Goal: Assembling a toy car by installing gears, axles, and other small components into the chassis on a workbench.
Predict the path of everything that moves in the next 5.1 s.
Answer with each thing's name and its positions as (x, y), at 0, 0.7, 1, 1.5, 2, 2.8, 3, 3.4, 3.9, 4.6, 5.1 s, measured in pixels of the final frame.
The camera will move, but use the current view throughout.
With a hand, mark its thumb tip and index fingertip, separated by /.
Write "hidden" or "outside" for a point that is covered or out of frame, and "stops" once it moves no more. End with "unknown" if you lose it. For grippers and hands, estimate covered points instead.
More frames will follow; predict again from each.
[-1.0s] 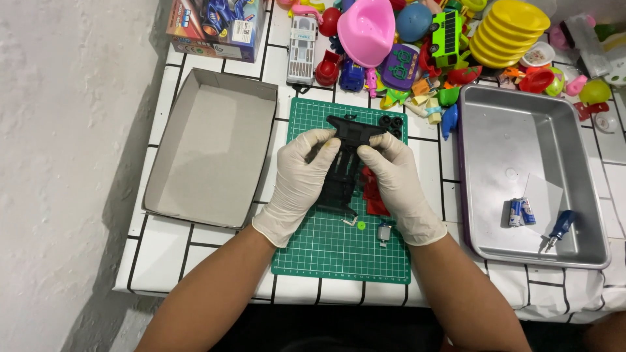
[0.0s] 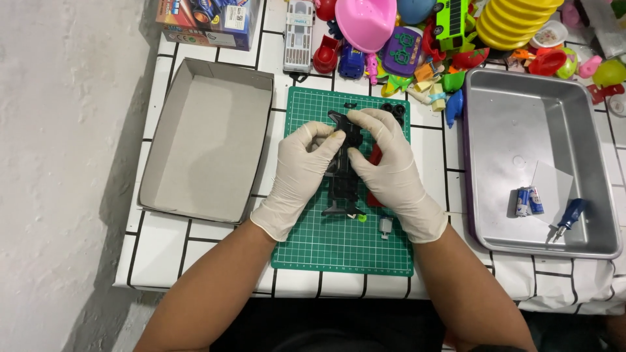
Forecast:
left hand: (345, 134)/(340, 138) (347, 131)/(345, 135) (344, 137)/(348, 142) (341, 133)/(346, 136) (341, 131)/(347, 137) (342, 136)/(345, 143) (327, 121)/(332, 122) (308, 117)/(312, 104) (317, 119)/(321, 110) (312, 126)/(316, 115) (303, 128)/(309, 111)
right hand: (350, 149)/(350, 111) (355, 143)/(356, 110) (357, 142)/(356, 110) (359, 138)/(358, 108) (358, 139)/(357, 109) (361, 141)/(358, 123) (360, 140)/(358, 125) (345, 147)/(341, 135) (347, 147)/(345, 134) (416, 108)/(405, 112) (407, 109)/(415, 138)

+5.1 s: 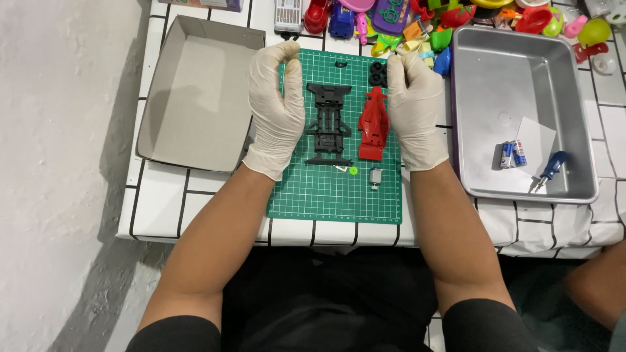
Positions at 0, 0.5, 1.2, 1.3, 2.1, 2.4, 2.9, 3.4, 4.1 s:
black toy car chassis: (329, 124) (329, 124) (329, 124) (329, 124) (329, 124) (329, 124) (331, 122) (330, 111) (335, 85)
left hand: (292, 63)/(297, 50) (292, 63)/(300, 51) (300, 59)/(309, 52) (300, 59)/(310, 52) (310, 62)/(316, 58) (311, 62)/(319, 60) (342, 95)/(338, 69) (333, 111)/(332, 81) (232, 95)/(272, 46)
right hand: (394, 57)/(402, 86) (392, 59)/(402, 86) (396, 58)/(400, 85) (393, 59)/(401, 87) (380, 69)/(387, 90) (373, 71)/(377, 88) (364, 84)/(363, 88) (370, 75)/(367, 78) (410, 56)/(412, 35)

